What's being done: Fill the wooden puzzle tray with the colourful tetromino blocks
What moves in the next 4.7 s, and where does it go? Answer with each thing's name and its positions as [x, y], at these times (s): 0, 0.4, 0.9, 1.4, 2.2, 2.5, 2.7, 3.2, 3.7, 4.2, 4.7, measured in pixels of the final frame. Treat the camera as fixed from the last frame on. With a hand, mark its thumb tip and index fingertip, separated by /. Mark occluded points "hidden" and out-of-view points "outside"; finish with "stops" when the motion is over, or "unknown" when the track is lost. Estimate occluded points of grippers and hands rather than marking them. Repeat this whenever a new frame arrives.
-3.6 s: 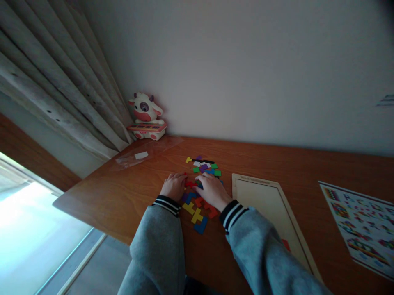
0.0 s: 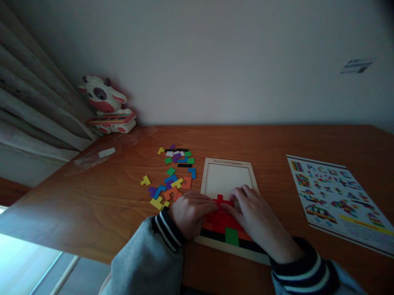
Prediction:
red puzzle block: [227, 204] [227, 206] [228, 206] [228, 206] [227, 204] [227, 203] [230, 201] [228, 205] [228, 205] [232, 200] [230, 195]
left hand: [206, 212]/[222, 210] [206, 212]/[220, 212] [206, 214]/[222, 213] [176, 193]/[180, 186] [215, 210]/[224, 204] [214, 201]/[217, 197] [210, 200]/[218, 198] [210, 200]/[219, 200] [211, 198]/[218, 198] [213, 200]/[219, 200] [206, 206]/[221, 204]
right hand: [226, 203]/[232, 203] [235, 204]/[232, 205] [238, 201]/[234, 203] [240, 201]/[237, 205] [235, 202]/[233, 197] [233, 202]/[230, 198] [238, 198]/[234, 197] [237, 202]/[232, 201] [237, 202]/[231, 201] [234, 202]/[232, 198] [234, 197]/[230, 197]

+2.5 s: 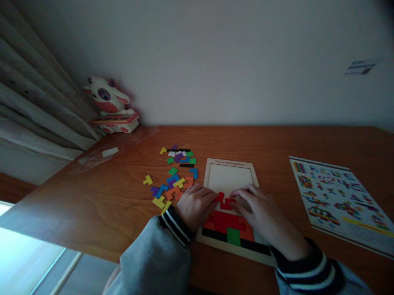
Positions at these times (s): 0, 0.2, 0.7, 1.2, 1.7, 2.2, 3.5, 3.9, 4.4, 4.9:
red puzzle block: [228, 203] [231, 201] [230, 205] [230, 206] [233, 200] [232, 195] [232, 200] [231, 191] [234, 191] [225, 197]
red puzzle block: [220, 197] [220, 200] [218, 204] [218, 202] [220, 206] [222, 208] stops
left hand: [216, 201]/[219, 197] [212, 200]/[220, 198] [212, 200]/[221, 200] [213, 198]/[220, 198] [215, 200]/[221, 200] [208, 206]/[223, 204] [210, 214]/[226, 212] stops
right hand: [235, 202]/[231, 198] [240, 199]/[235, 197] [239, 202]/[234, 201] [239, 203]/[233, 202] [236, 202]/[234, 198] [236, 197]/[232, 198] [235, 206]/[230, 200] [236, 196]/[229, 194] [241, 191]/[236, 193] [232, 201]/[224, 199]

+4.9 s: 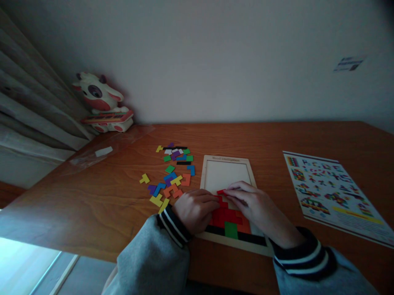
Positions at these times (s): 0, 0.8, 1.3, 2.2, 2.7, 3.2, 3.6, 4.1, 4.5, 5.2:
orange U-shaped block: [186, 179] [186, 179] [186, 179] [186, 179] [186, 179] [185, 181] [187, 181] [249, 191] [241, 198] [238, 201]
left hand: [209, 209]/[223, 208] [209, 209]/[222, 209] [208, 209]/[223, 207] [209, 213]/[223, 210] [168, 191]/[172, 186] [168, 190]/[174, 189] [166, 191]/[176, 187] [168, 191]/[174, 182] [174, 190]/[175, 185] [179, 202]/[173, 191]
right hand: [230, 197]/[221, 194] [237, 198]/[221, 193] [230, 198]/[222, 192] [229, 199]/[224, 194] [225, 198]/[221, 192] [188, 186]/[183, 178] [186, 188]/[184, 182] [245, 183]/[241, 183] [239, 194]/[234, 192] [238, 194]/[235, 191]

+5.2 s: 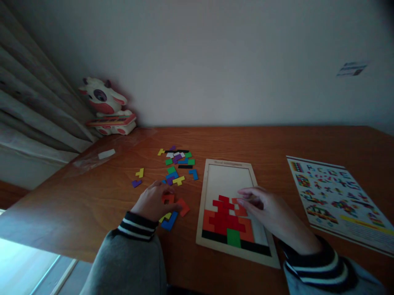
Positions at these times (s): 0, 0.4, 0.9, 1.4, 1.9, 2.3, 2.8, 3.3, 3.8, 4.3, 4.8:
red puzzle block: [226, 202] [226, 202] [226, 202] [226, 202] [226, 202] [224, 200] [220, 200] [223, 200] [229, 193] stops
orange U-shaped block: [183, 206] [182, 205] [183, 207] [185, 203] [192, 189] [205, 193] [206, 194] [211, 195] stops
left hand: [180, 206]/[174, 195] [189, 212]/[187, 198] [191, 210]/[181, 202] [191, 210]/[178, 200] [194, 193]/[192, 190] [204, 194]/[203, 190] [205, 193]/[206, 189] [212, 202]/[210, 197] [206, 209]/[219, 204] [207, 214]/[223, 208] [204, 214]/[224, 209]
right hand: [241, 200]/[237, 196] [241, 198]/[237, 196] [241, 199]/[237, 198] [240, 199]/[236, 198] [240, 200]/[236, 198] [227, 209]/[220, 199] [223, 213]/[215, 207] [228, 208]/[219, 203] [234, 209]/[226, 199] [230, 208]/[224, 201] [229, 208]/[225, 201]

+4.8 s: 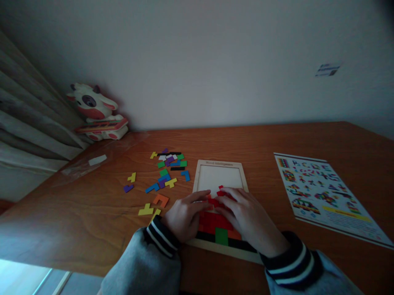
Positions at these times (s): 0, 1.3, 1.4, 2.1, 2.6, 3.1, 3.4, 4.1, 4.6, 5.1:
red puzzle block: [222, 192] [219, 195] [218, 196] [218, 198] [228, 197] [227, 198] [225, 200] [222, 202] stops
left hand: [196, 214]/[214, 208] [202, 213]/[216, 206] [202, 213]/[216, 207] [205, 218]/[221, 211] [205, 220]/[220, 210] [208, 221]/[222, 208] [210, 223]/[224, 209] [202, 221]/[222, 206] [197, 217]/[219, 199] [190, 211]/[211, 194]
right hand: [220, 207]/[216, 200] [226, 204]/[216, 201] [226, 203]/[215, 195] [226, 204]/[214, 191] [237, 206]/[224, 199] [231, 208]/[223, 201] [227, 209]/[220, 199] [227, 205]/[215, 200] stops

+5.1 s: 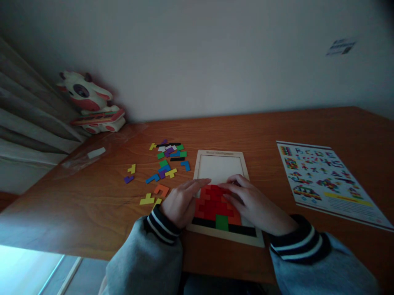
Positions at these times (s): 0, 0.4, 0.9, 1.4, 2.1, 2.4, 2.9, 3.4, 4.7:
left hand: [191, 200]/[211, 183] [194, 204]/[213, 199] [193, 202]/[210, 200] [190, 200]/[205, 199] [196, 200]/[212, 193] [197, 201]/[213, 195] [197, 202]/[212, 196] [190, 200]/[205, 191] [174, 162]/[167, 153]
right hand: [225, 194]/[216, 189] [226, 194]/[216, 188] [224, 194]/[214, 189] [219, 195]/[211, 189] [218, 195]/[211, 189] [221, 192]/[210, 186] [221, 194]/[211, 190] [223, 191]/[215, 189] [248, 184]/[241, 175]

